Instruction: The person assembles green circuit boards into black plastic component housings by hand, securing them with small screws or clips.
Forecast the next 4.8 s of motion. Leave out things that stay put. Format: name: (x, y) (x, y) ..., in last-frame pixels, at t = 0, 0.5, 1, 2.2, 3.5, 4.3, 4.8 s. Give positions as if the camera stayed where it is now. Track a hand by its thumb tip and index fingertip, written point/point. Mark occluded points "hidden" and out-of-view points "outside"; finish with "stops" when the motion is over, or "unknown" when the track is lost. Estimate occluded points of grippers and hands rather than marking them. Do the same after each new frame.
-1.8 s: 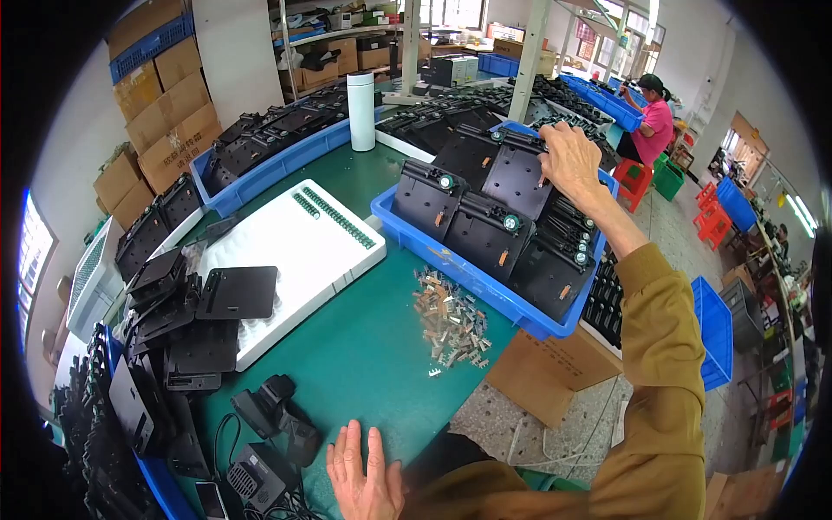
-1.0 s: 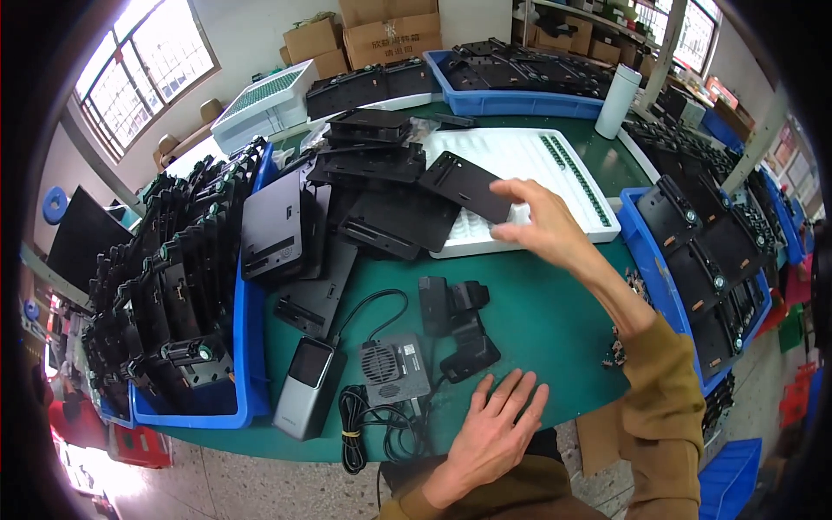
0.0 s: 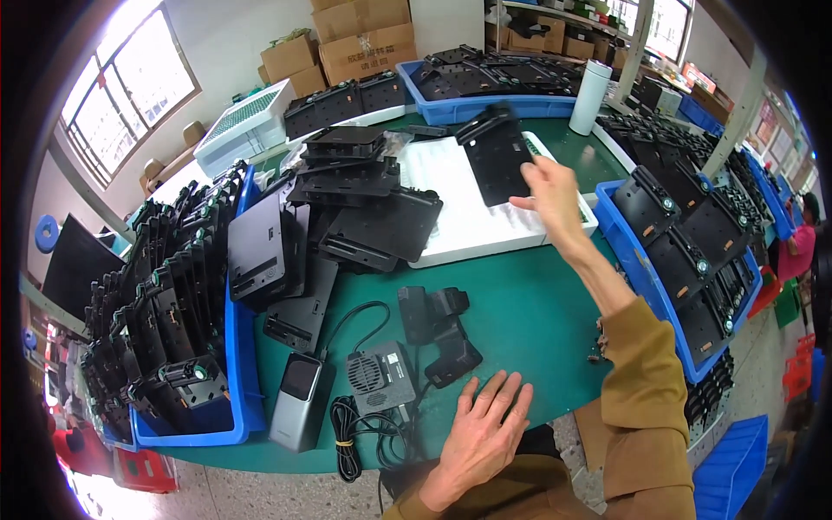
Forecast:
black plastic housing plate: (498, 156) (536, 314) (521, 318) stops
small round green circuit board: hidden hidden hidden (543, 151) (531, 276) stops
left hand: (524, 424)/(530, 386) (517, 429)/(524, 378) (525, 434)/(516, 384) (526, 445)/(523, 393) unknown
right hand: (525, 166)/(514, 174) (569, 321)/(553, 318) (557, 298)/(554, 281) (537, 161)/(532, 148) (540, 280)/(532, 268) stops

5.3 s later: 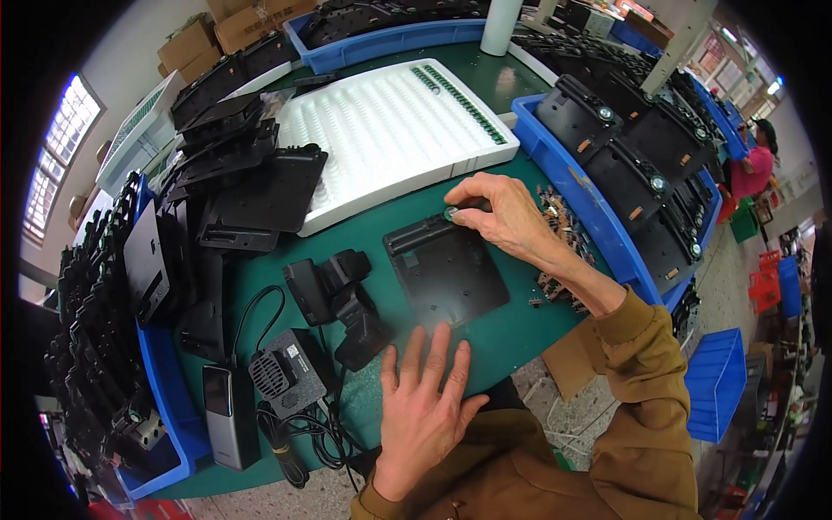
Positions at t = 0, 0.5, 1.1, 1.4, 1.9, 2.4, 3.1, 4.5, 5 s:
small copper and metal clip: hidden hidden hidden (511, 293) (515, 295) (514, 290) (505, 254) (479, 253) (479, 253)
right hand: (464, 216)/(459, 202) (537, 295)/(530, 279) (537, 303)/(540, 299) (528, 292)/(532, 286) (523, 305)/(514, 284) (526, 296)/(518, 287) (515, 250)/(510, 245) (485, 261)/(473, 248) (487, 262)/(476, 247)

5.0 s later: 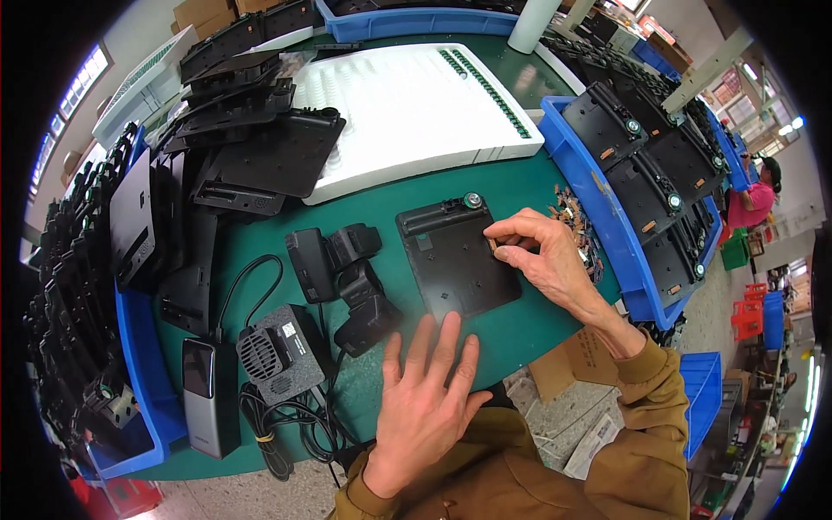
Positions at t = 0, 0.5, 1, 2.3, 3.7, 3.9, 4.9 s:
black plastic housing plate: (458, 257) (458, 257) (474, 253) (716, 239) (692, 215) (692, 216) hidden
right hand: (499, 254)/(490, 238) (487, 225)/(470, 191) (492, 216)/(471, 189) (731, 252)/(734, 240) (708, 219)/(709, 211) (706, 217)/(708, 210) (774, 214)/(778, 187)

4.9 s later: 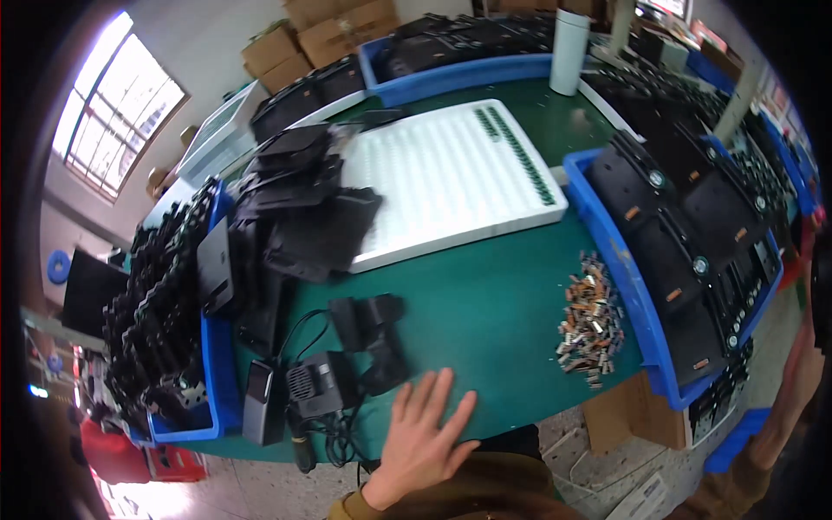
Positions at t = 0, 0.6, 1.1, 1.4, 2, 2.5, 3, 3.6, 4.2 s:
black plastic housing plate: (331, 229) (331, 229) (334, 231) (410, 259) (467, 333) (452, 331) stops
small round green circuit board: hidden hidden hidden hidden hidden hidden hidden (487, 138) (465, 265)
right hand: (795, 266)/(801, 225) (357, 251)/(389, 230) (375, 247)/(383, 238) (492, 293)/(487, 279) (525, 351)/(525, 340) (511, 216)/(509, 215) (493, 138)/(487, 137) (489, 137)/(491, 131) (473, 265)/(465, 251)

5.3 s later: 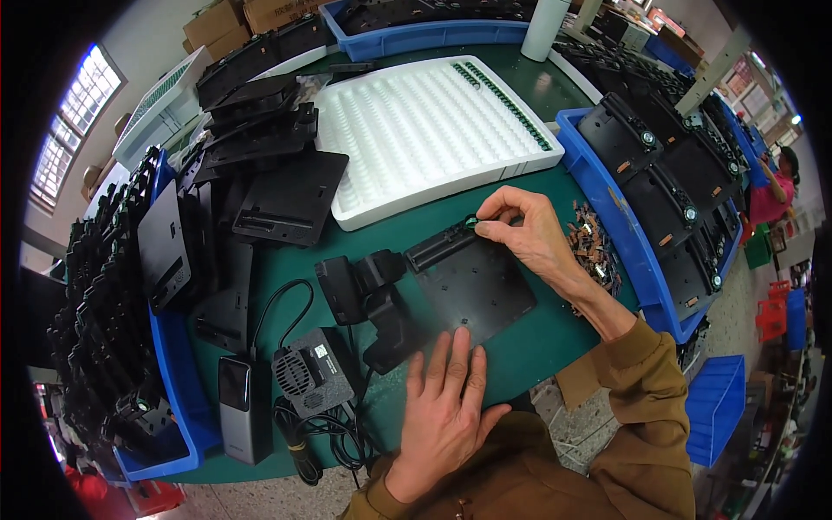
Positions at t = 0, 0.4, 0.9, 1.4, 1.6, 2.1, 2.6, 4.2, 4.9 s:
small round green circuit board: (472, 222) (472, 223) (476, 224) (488, 264) (487, 262) (498, 240) (481, 219) stops
right hand: (480, 231)/(480, 221) (479, 230)/(483, 226) (480, 230)/(481, 221) (484, 252)/(479, 238) (495, 268)/(485, 251) (503, 251)/(491, 233) (482, 231)/(482, 215) (479, 235)/(480, 219) (481, 228)/(482, 213)

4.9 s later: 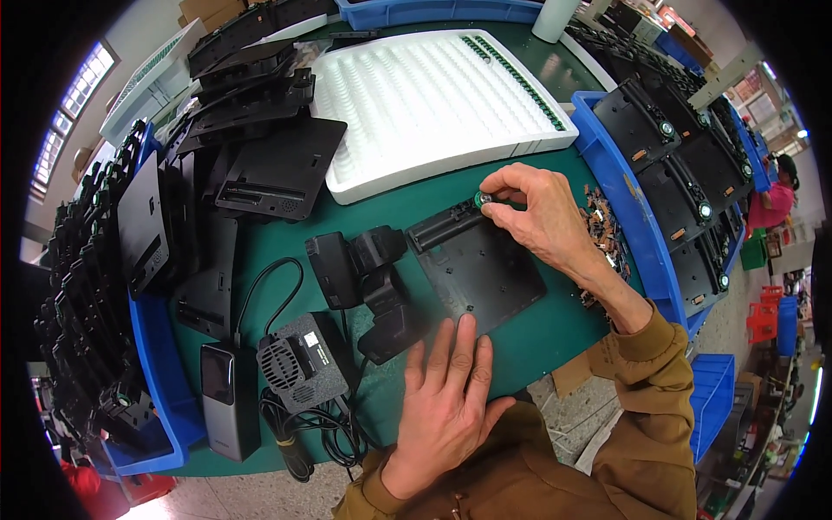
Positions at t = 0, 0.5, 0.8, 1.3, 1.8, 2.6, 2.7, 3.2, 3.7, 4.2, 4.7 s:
small copper and metal clip: hidden hidden hidden hidden hidden (574, 260) (571, 260) (522, 250) (509, 246) stops
right hand: (489, 207)/(489, 191) (489, 205)/(488, 186) (488, 203)/(486, 187) (494, 200)/(486, 188) (512, 194)/(506, 179) (590, 264)/(579, 247) (585, 266)/(575, 249) (533, 260)/(524, 245) (516, 253)/(511, 237) (520, 256)/(514, 237) (492, 225)/(476, 189)

